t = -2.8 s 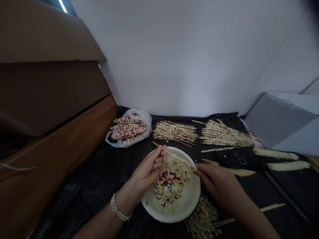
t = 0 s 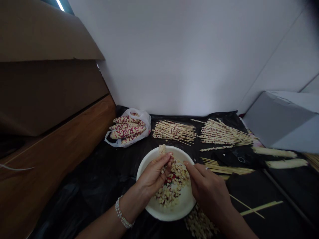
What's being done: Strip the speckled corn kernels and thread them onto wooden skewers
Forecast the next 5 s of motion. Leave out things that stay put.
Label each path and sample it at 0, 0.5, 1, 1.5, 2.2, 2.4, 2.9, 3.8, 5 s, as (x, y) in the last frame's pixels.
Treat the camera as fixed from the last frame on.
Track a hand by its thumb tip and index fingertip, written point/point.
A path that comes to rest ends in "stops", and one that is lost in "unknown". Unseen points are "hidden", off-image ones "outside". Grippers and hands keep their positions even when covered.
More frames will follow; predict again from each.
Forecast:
left hand: (171, 157)/(170, 154) (174, 162)/(177, 159) (170, 159)/(171, 153) (168, 156)/(169, 150) (169, 156)/(168, 150) (169, 158)/(168, 150) (175, 161)/(175, 157) (171, 163)/(172, 153) (168, 155)/(169, 150)

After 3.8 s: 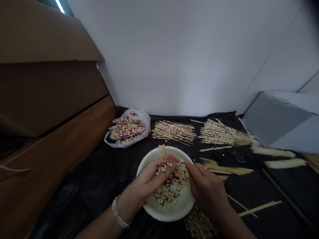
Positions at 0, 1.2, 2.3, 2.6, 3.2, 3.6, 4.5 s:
handful of speckled corn kernels: (163, 169) (161, 167) (161, 167) (161, 169) (168, 176) (162, 168) (161, 167)
left hand: (170, 163)/(171, 153) (167, 155)/(168, 150) (168, 157)/(168, 153) (170, 158)/(170, 155) (178, 166)/(178, 163) (169, 163)/(171, 154) (168, 156)/(169, 150)

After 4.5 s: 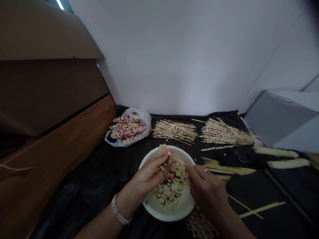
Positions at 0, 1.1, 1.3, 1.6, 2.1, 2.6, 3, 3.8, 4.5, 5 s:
handful of speckled corn kernels: (162, 167) (161, 166) (161, 166) (161, 166) (163, 169) (166, 172) (163, 168) (161, 166) stops
left hand: (169, 156)/(170, 149) (168, 156)/(168, 151) (168, 156)/(168, 150) (169, 156)/(168, 152) (170, 158)/(169, 153) (175, 166)/(177, 158) (169, 158)/(172, 153) (168, 155)/(169, 149) (167, 155)/(168, 149) (166, 154)/(166, 149)

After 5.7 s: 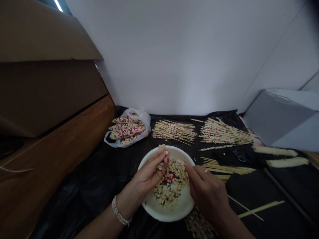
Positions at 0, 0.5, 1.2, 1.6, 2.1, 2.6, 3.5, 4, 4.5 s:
handful of speckled corn kernels: (160, 166) (161, 167) (163, 171) (166, 174) (162, 167) (160, 168) (162, 167) stops
left hand: (166, 155)/(166, 150) (168, 156)/(167, 152) (171, 158)/(171, 154) (175, 161)/(176, 160) (170, 168)/(172, 153) (167, 157)/(172, 151) (169, 156)/(170, 151) (168, 156)/(169, 150) (170, 158)/(170, 153)

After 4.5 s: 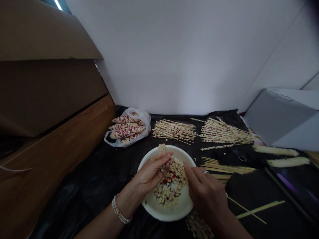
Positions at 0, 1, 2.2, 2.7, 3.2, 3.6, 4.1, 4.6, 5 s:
wooden skewer with threaded corn kernels: (183, 165) (184, 168) (168, 186) (170, 182) (185, 163) (186, 158) (191, 159) (179, 186) (181, 180)
handful of speckled corn kernels: (163, 168) hidden hidden hidden hidden (162, 159) (164, 170) (176, 182) (177, 181)
right hand: (191, 176)/(183, 165) (190, 173)/(189, 171) (172, 209)/(172, 207) (175, 203)/(173, 202) (195, 172)/(190, 169) (193, 170)/(189, 153) (194, 166)/(190, 155) (183, 184)/(179, 181) (188, 184)/(179, 176)

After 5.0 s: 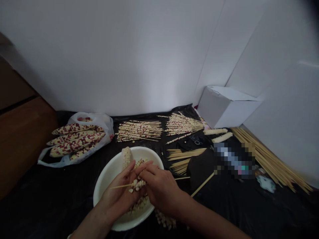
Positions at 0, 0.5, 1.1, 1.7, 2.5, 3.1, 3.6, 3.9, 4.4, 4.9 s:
wooden skewer with threaded corn kernels: (142, 183) (142, 182) (148, 176) (146, 161) (144, 165) stops
handful of speckled corn kernels: (135, 187) (135, 186) (132, 189) (114, 181) (115, 180) (116, 177) stops
left hand: (140, 163)/(149, 162) (140, 165)/(145, 162) (142, 177)/(143, 168) (127, 165)/(126, 159) (125, 162)/(124, 158) stops
right hand: (149, 185)/(140, 180) (149, 184)/(139, 178) (148, 176)/(139, 174) (149, 167)/(145, 161) (151, 171)/(144, 162) (153, 171)/(144, 162) stops

